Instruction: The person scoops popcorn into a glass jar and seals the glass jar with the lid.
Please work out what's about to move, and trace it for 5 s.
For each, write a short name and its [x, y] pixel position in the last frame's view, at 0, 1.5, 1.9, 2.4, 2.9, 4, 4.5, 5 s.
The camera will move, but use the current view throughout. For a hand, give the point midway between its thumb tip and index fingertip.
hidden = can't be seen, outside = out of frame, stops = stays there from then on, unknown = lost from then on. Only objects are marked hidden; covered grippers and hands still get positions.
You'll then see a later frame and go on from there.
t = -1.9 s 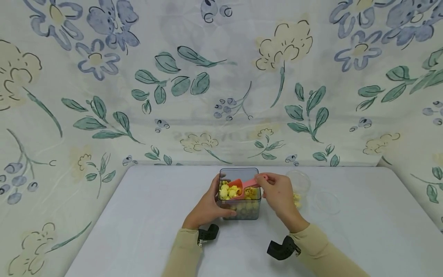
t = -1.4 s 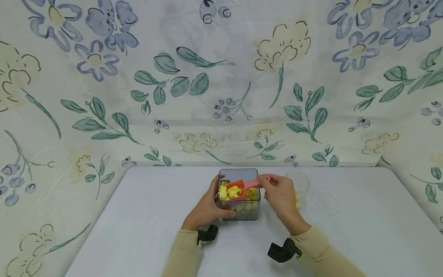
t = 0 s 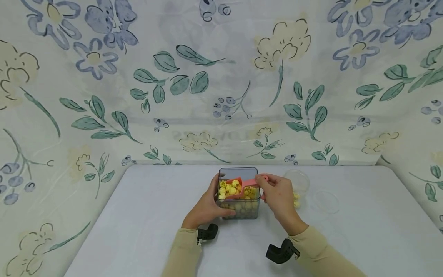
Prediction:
pink plastic scoop: [242, 185] [249, 184] [251, 183] [254, 183] [259, 181] [273, 176] [282, 175] [292, 173]
right hand: [245, 175] [255, 177] [258, 177] [261, 176] [267, 175] [283, 170] [291, 168] [301, 167]

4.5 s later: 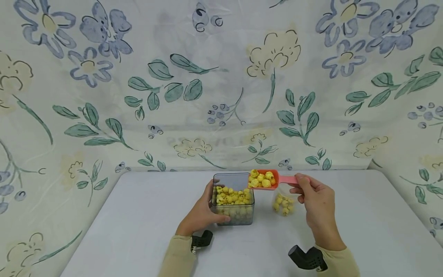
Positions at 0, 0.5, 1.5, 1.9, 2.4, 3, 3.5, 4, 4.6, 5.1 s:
pink plastic scoop: [276, 179] [285, 177] [303, 177] [309, 178] [315, 179] stops
right hand: [284, 173] [294, 171] [313, 170] [321, 170] [326, 170] [329, 170] [331, 170] [332, 170] [331, 170] [326, 169]

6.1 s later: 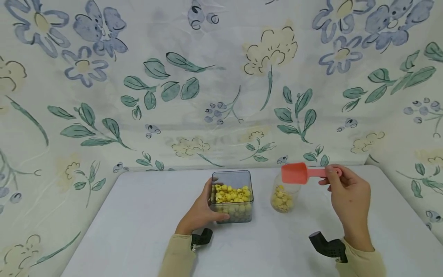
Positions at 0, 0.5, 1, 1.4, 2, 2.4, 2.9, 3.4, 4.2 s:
pink plastic scoop: [306, 173] [282, 172] [264, 175] [252, 177] [244, 179] [238, 181] [236, 184] [234, 183] [238, 184]
right hand: [314, 166] [289, 165] [269, 167] [252, 171] [234, 175] [226, 177] [223, 181] [222, 181] [226, 179]

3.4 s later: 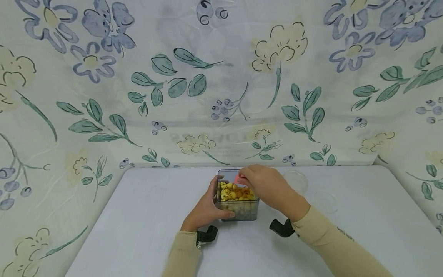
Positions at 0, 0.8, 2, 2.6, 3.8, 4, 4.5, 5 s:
right hand: [228, 179] [232, 177] [240, 180] [241, 179] [242, 174] [243, 174] [241, 177] [244, 174]

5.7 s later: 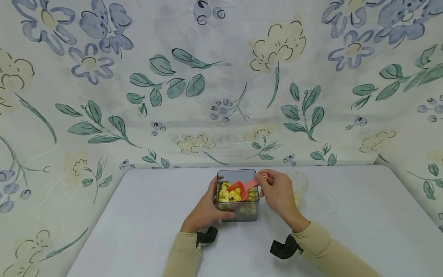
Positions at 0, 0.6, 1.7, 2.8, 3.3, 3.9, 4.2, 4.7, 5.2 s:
pink plastic scoop: [244, 187] [243, 186] [246, 181] [256, 179] [265, 177] [278, 176] [285, 175] [301, 174] [310, 176]
right hand: [244, 175] [244, 174] [251, 172] [263, 171] [272, 170] [285, 169] [292, 169] [308, 168] [319, 169]

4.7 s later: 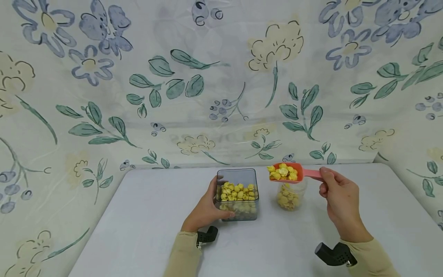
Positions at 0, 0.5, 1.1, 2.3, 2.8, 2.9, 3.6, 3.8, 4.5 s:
pink plastic scoop: [300, 173] [309, 175] [320, 175] [323, 176] stops
right hand: [307, 167] [317, 168] [328, 169] [333, 169] [334, 168] stops

